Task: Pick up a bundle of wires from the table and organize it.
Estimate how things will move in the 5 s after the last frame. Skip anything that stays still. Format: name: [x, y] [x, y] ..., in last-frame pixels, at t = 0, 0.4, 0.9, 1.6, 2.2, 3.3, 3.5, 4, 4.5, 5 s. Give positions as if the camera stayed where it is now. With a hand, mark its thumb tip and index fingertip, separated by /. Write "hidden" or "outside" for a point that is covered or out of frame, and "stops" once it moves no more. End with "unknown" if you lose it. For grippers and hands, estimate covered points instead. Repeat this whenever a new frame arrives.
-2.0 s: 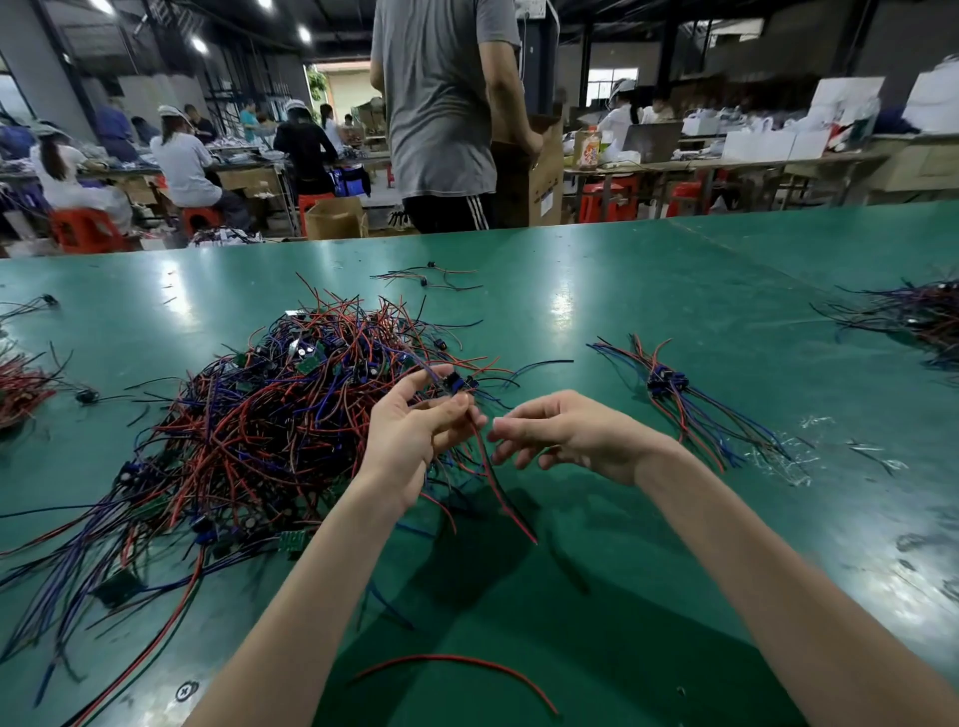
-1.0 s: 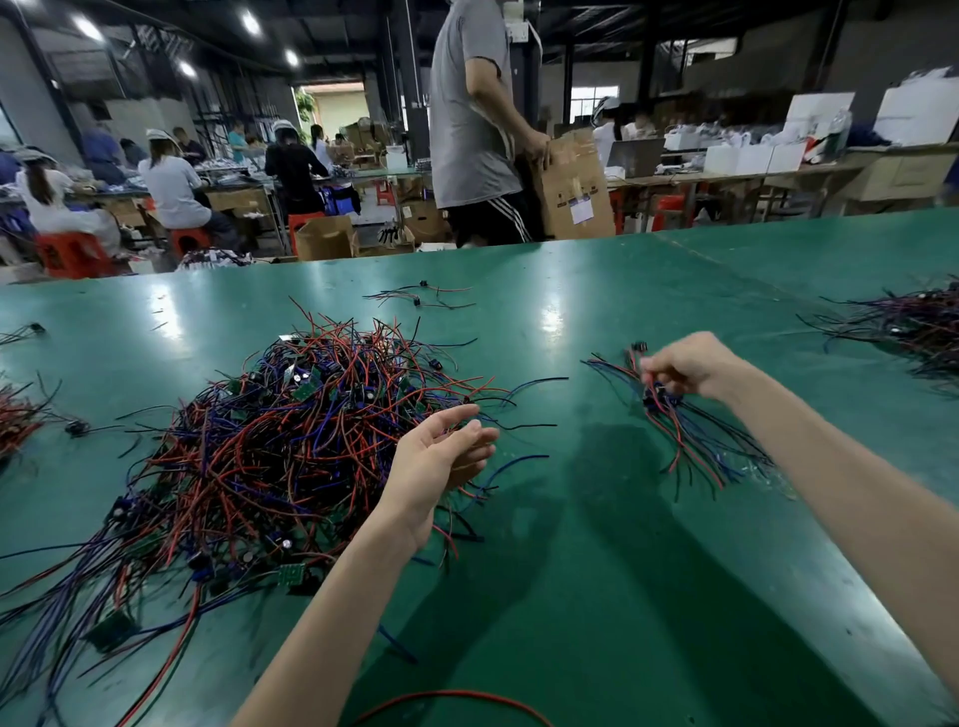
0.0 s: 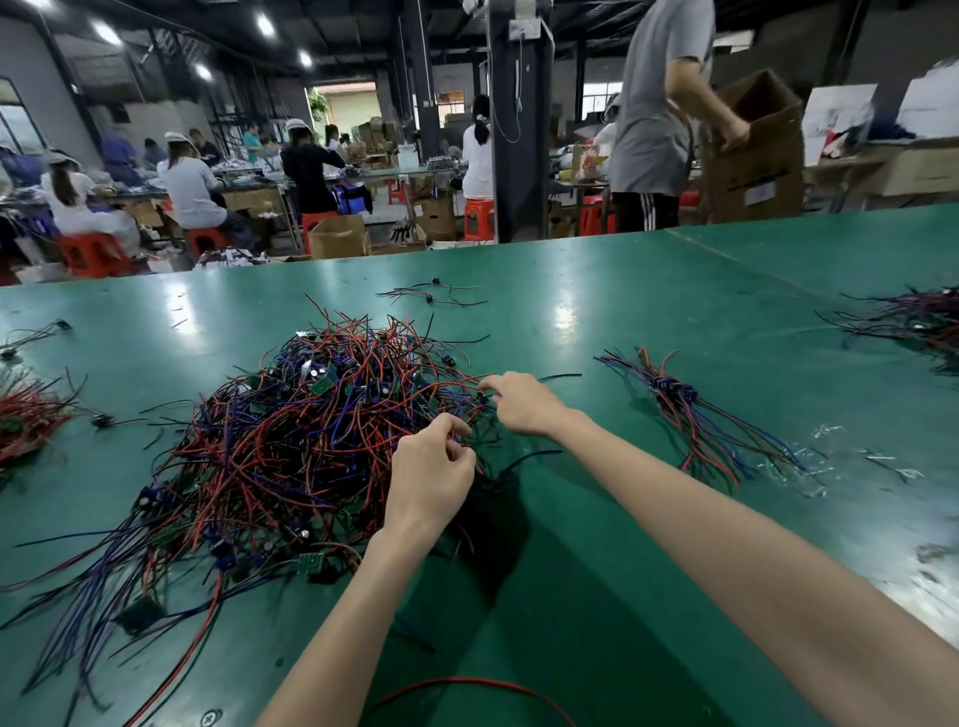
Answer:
small circuit module with red and blue wires: [485, 400] [484, 404] [532, 391] [531, 396] [525, 420] [521, 465] [523, 463] [521, 474] [519, 482] [517, 484]
left hand: [459, 446]/[469, 431] [464, 450]/[473, 430] [468, 437]/[477, 432] [509, 440]/[510, 436] [525, 446]/[540, 455] [521, 449]/[538, 447] [518, 448]/[537, 448] [523, 457]/[537, 464] [526, 468]/[541, 478] [528, 456]/[538, 472]
right hand: [497, 396]/[482, 383] [482, 413]/[484, 398] [526, 397]/[539, 390] [527, 409]/[521, 387] [516, 427]/[519, 418] [506, 438]/[502, 438] [505, 435]/[502, 437] [516, 427]/[512, 428] [558, 402]/[554, 404] [509, 429]/[525, 444]

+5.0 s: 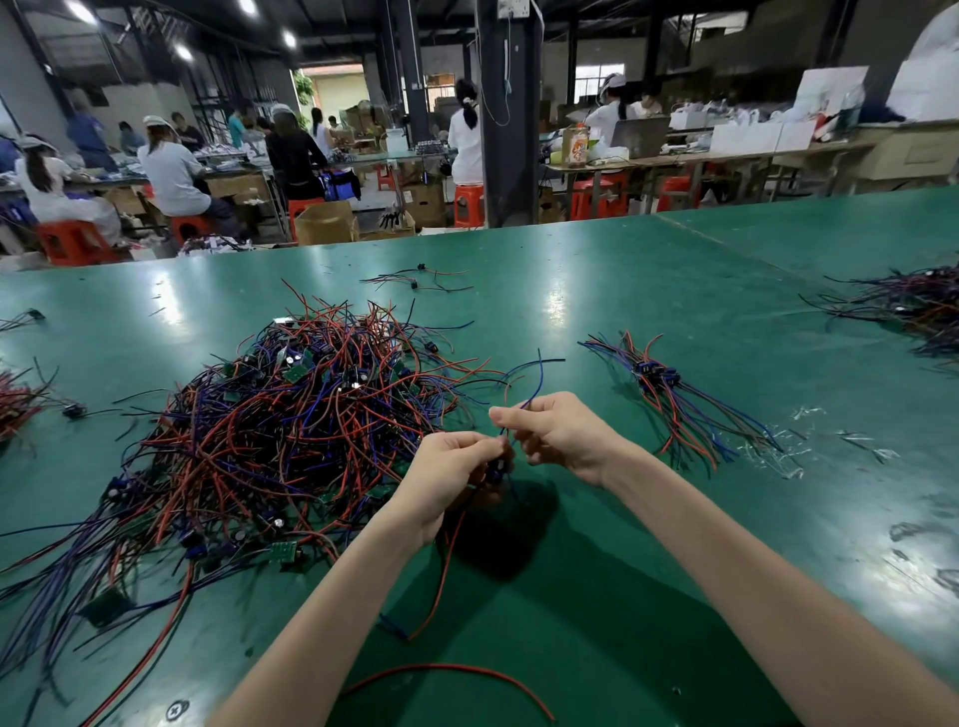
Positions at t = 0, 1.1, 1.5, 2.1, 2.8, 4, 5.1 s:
small circuit module with red and blue wires: [494, 469] [491, 469] [490, 468] [481, 473] [480, 475] [504, 498] [499, 487]
left hand: [506, 441]/[515, 457] [508, 442]/[520, 450] [503, 441]/[519, 451] [498, 446]/[513, 454] [498, 446]/[512, 456] [536, 479]/[545, 489] [525, 467]/[537, 477]
right hand: [487, 414]/[503, 429] [532, 401]/[529, 385] [539, 397]/[540, 379] [549, 391]/[537, 381] [554, 384]/[541, 383] [548, 376]/[557, 383] [558, 380]/[570, 387]

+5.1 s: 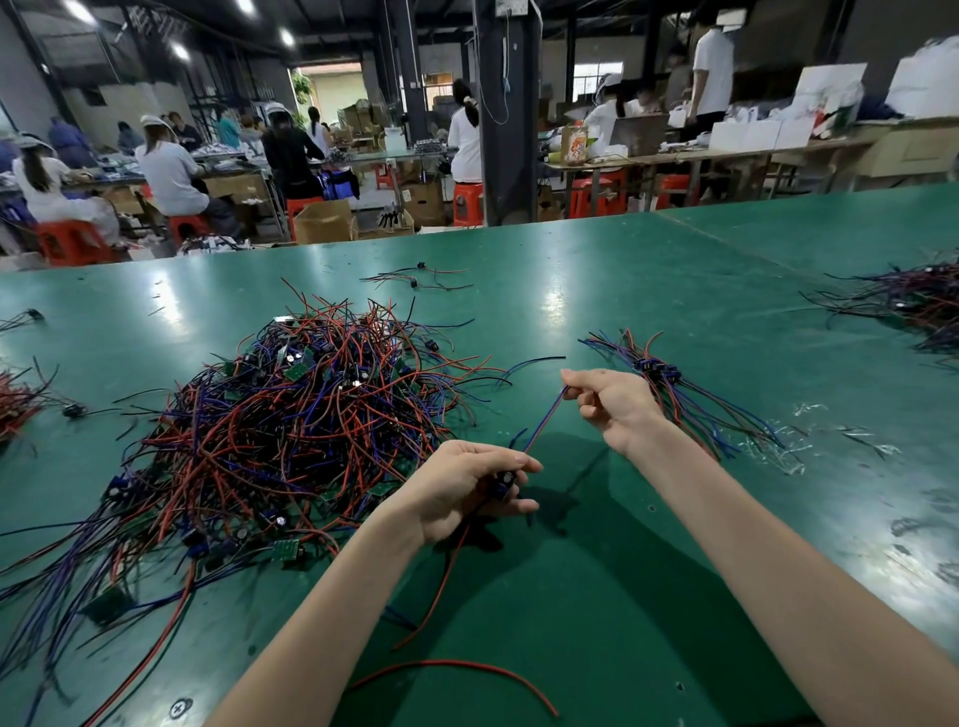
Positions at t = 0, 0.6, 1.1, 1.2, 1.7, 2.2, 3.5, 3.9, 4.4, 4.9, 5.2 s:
small circuit module with red and blue wires: [501, 484] [501, 484] [502, 485] [502, 486] [501, 487] [503, 490] [470, 402] [461, 400] [458, 401] [434, 390] [422, 386]
left hand: [527, 464]/[539, 474] [527, 464]/[540, 475] [529, 464]/[542, 479] [529, 464]/[541, 479] [528, 466]/[540, 483] [528, 468]/[541, 483] [479, 407]/[481, 402] [459, 402]/[481, 394] [478, 409]/[461, 412] [453, 395]/[432, 399] [441, 390]/[428, 391]
right hand: [559, 377]/[571, 384] [557, 374]/[577, 382] [555, 368]/[575, 378] [554, 367]/[574, 378] [552, 364]/[564, 378] [558, 370]/[558, 380] [471, 428]/[461, 435] [473, 430]/[465, 434] [464, 438]/[456, 442] [463, 487]/[452, 485] [464, 496]/[445, 494]

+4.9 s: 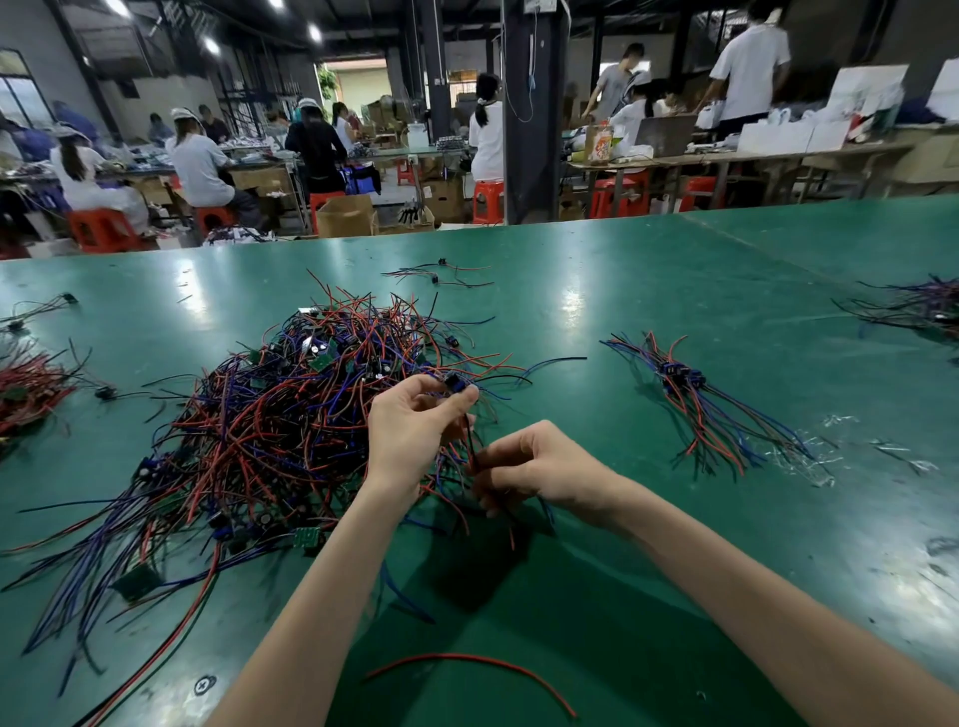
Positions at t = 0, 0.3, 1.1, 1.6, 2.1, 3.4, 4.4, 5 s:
small circuit module with red and blue wires: [457, 385] [445, 381] [429, 378] [413, 370] [393, 366] [397, 366] [403, 374] [413, 373]
left hand: [476, 391]/[455, 394] [464, 386]/[452, 387] [453, 382]/[438, 385] [436, 367]/[420, 381] [415, 361]/[401, 373] [420, 360]/[404, 381] [418, 364]/[402, 381] [434, 369]/[414, 380]
right hand: [483, 483]/[471, 481] [484, 492]/[464, 490] [485, 503]/[466, 510] [478, 496]/[475, 522] [452, 490]/[484, 513] [477, 488]/[506, 507] [461, 492]/[474, 529] [472, 516]/[503, 546]

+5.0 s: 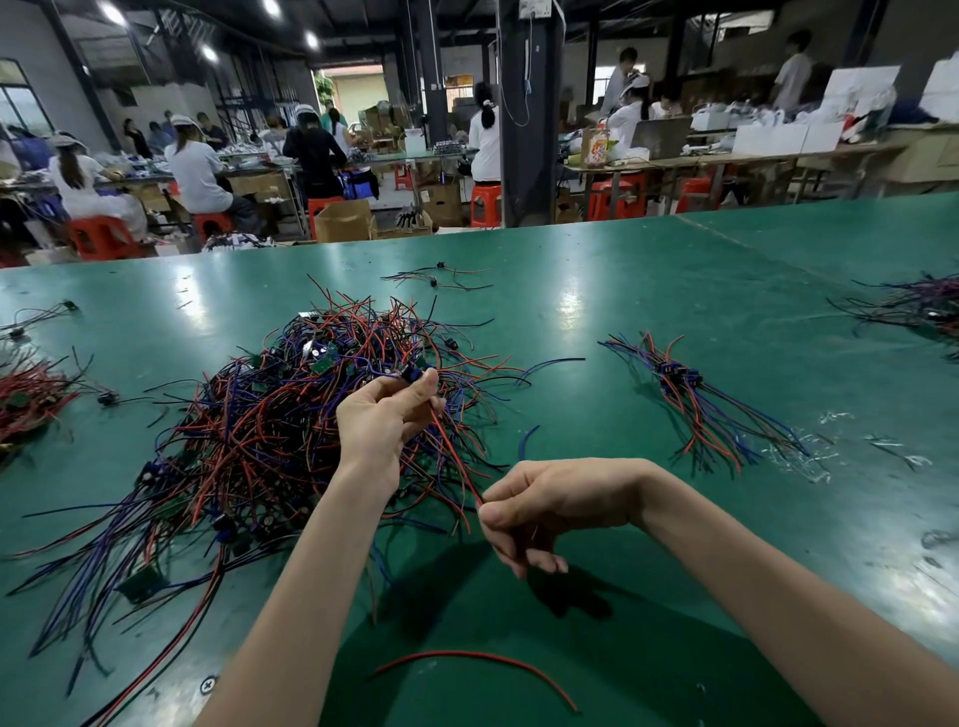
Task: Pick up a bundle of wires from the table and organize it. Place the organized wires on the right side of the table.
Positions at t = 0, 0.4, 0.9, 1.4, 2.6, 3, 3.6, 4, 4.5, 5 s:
small circuit module with red and blue wires: [414, 375] [431, 373] [503, 370] [663, 343] hidden hidden hidden hidden hidden hidden
small circuit module with thin dark wires: hidden hidden hidden hidden hidden [324, 356] [480, 294] [525, 398] [525, 423] [525, 423]
left hand: [434, 370]/[414, 382] [455, 369]/[441, 379] [515, 399]/[502, 388] [507, 404]/[514, 404] unknown
right hand: [473, 514]/[504, 543] [501, 459]/[492, 529] [500, 413]/[496, 422] [657, 365]/[658, 373] [383, 368]/[362, 345] [343, 361]/[328, 350] [457, 301]/[475, 298] [532, 407]/[529, 391] [519, 405]/[510, 416] [515, 405]/[514, 407]

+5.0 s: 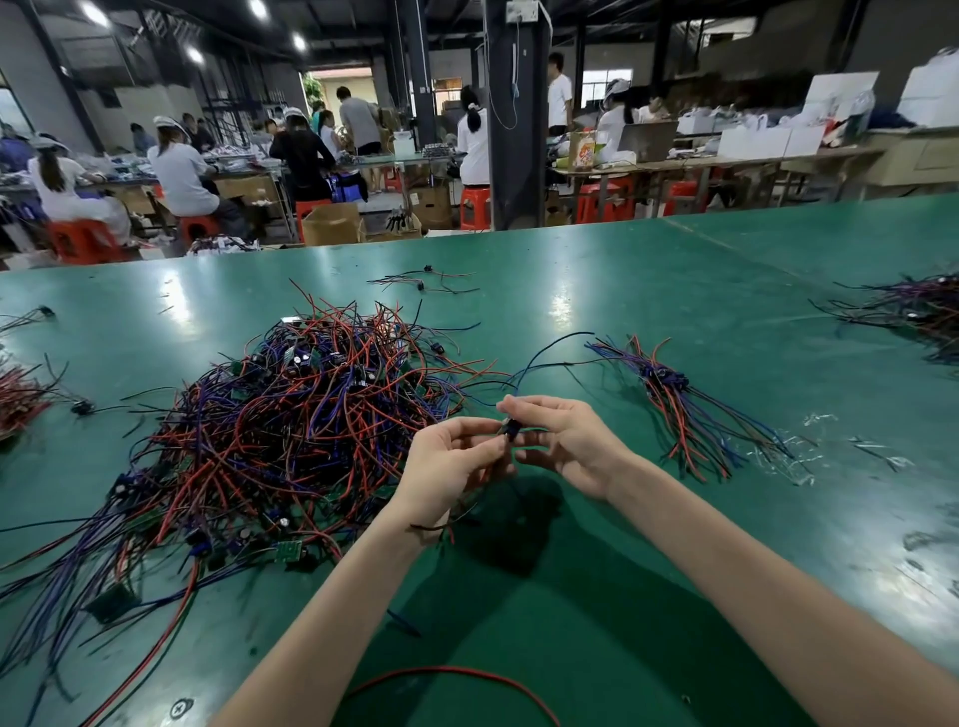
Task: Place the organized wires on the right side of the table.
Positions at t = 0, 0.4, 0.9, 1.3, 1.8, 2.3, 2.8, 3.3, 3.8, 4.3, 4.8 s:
small circuit module with thin dark wires: [511, 429] [523, 357] [516, 238] stops
small circuit module with red, blue and black wires: hidden hidden hidden hidden [357, 390] [372, 318] [486, 282] [488, 410] [490, 417] [490, 427] [496, 448]
left hand: [504, 444]/[504, 435] [453, 399]/[480, 410] [491, 442]/[509, 436] [463, 435]/[481, 423] [455, 430]/[475, 418] [453, 442]/[466, 427] [429, 417]/[443, 405] [493, 415]/[498, 420] [502, 429]/[508, 442] [488, 411]/[516, 431] [498, 428]/[511, 441]
right hand: [499, 411]/[499, 413] [509, 326]/[514, 338] [445, 386]/[444, 383] [388, 387]/[369, 374] [358, 387]/[358, 384] [368, 335]/[373, 313] [478, 269]/[469, 255] [495, 404]/[478, 387] [492, 396]/[526, 382] [486, 408]/[490, 401] [502, 399]/[506, 403]

